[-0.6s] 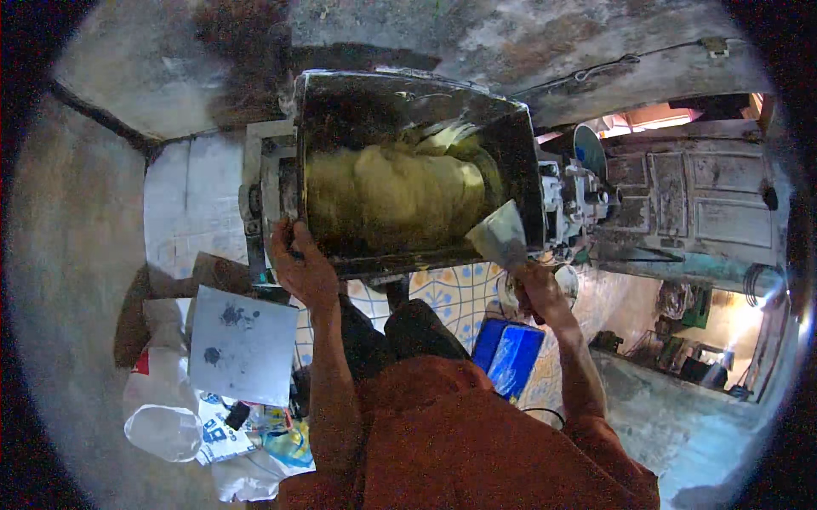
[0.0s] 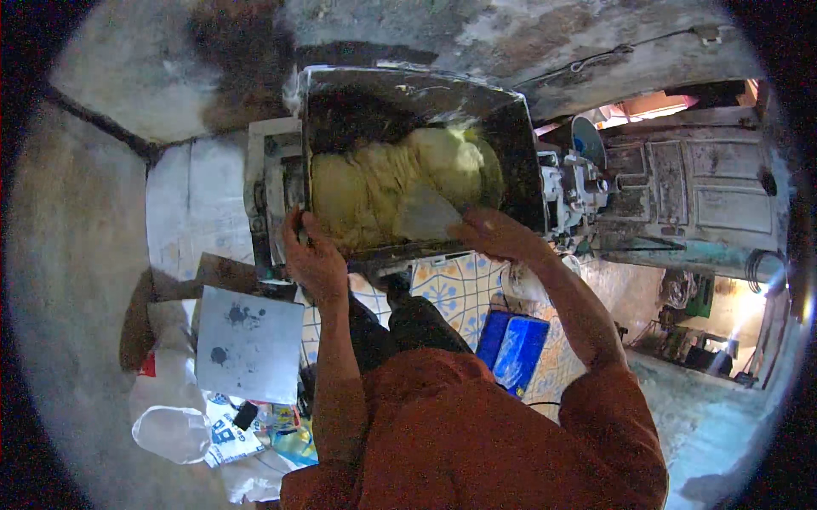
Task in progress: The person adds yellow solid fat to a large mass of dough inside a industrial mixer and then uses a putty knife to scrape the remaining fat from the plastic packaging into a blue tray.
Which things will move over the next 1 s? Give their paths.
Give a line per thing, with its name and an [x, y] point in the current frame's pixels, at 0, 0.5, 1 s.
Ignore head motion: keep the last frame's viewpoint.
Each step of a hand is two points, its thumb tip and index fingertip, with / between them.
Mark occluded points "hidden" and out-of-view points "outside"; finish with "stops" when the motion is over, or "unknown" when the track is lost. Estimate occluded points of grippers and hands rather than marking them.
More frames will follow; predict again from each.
wide metal putty knife: [433, 215] [526, 214] [511, 247]
right hand: [465, 237]/[474, 243] [538, 257]/[544, 243] [539, 265]/[539, 255]

